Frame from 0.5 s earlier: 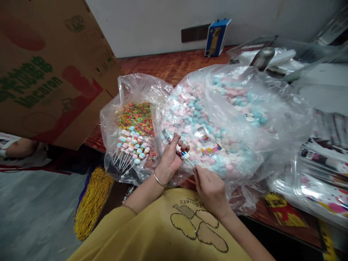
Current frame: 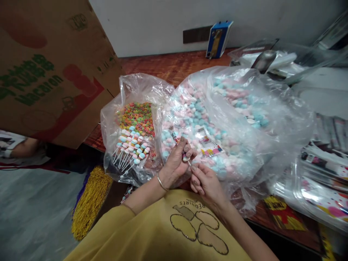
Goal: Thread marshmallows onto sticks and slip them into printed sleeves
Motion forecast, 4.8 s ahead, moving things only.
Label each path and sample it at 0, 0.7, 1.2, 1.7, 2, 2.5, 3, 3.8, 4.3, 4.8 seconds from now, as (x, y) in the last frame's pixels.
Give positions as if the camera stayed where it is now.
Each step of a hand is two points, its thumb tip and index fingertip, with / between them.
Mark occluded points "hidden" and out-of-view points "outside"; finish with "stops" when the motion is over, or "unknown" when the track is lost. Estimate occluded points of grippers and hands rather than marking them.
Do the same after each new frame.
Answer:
marshmallow skewer in printed sleeve: (179, 146) (146, 154) (135, 159) (142, 147) (141, 149) (143, 150) (147, 147) (148, 156) (153, 147) (157, 157)
left hand: (186, 135)/(186, 143) (141, 150)/(146, 143) (129, 154)/(139, 152) (144, 157)/(145, 157) (143, 160)/(146, 158) (148, 163)/(149, 164) (155, 165)/(154, 164) (143, 141)/(145, 142) (166, 148)/(168, 150) (152, 139)/(153, 140)
right hand: (191, 165)/(191, 173) (164, 168)/(166, 170) (151, 175)/(152, 176) (157, 166)/(156, 167) (155, 167)/(156, 169) (157, 169)/(159, 172) (163, 169)/(165, 173) (169, 172)/(167, 167) (170, 168)/(171, 173) (175, 174)/(172, 177)

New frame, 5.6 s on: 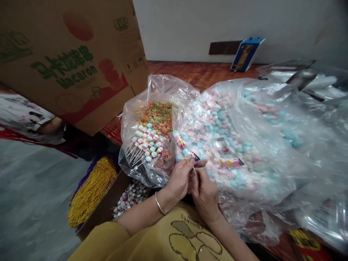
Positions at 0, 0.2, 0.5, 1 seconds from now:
marshmallow skewer in printed sleeve: (184, 148) (187, 149) (185, 148) (189, 152)
left hand: (198, 158)/(203, 164) (200, 160)/(205, 166) (196, 159)/(196, 161) (203, 167)/(198, 167)
right hand: (193, 174)/(190, 173) (197, 174)/(192, 172) (195, 175)/(193, 173) (202, 166)/(202, 170)

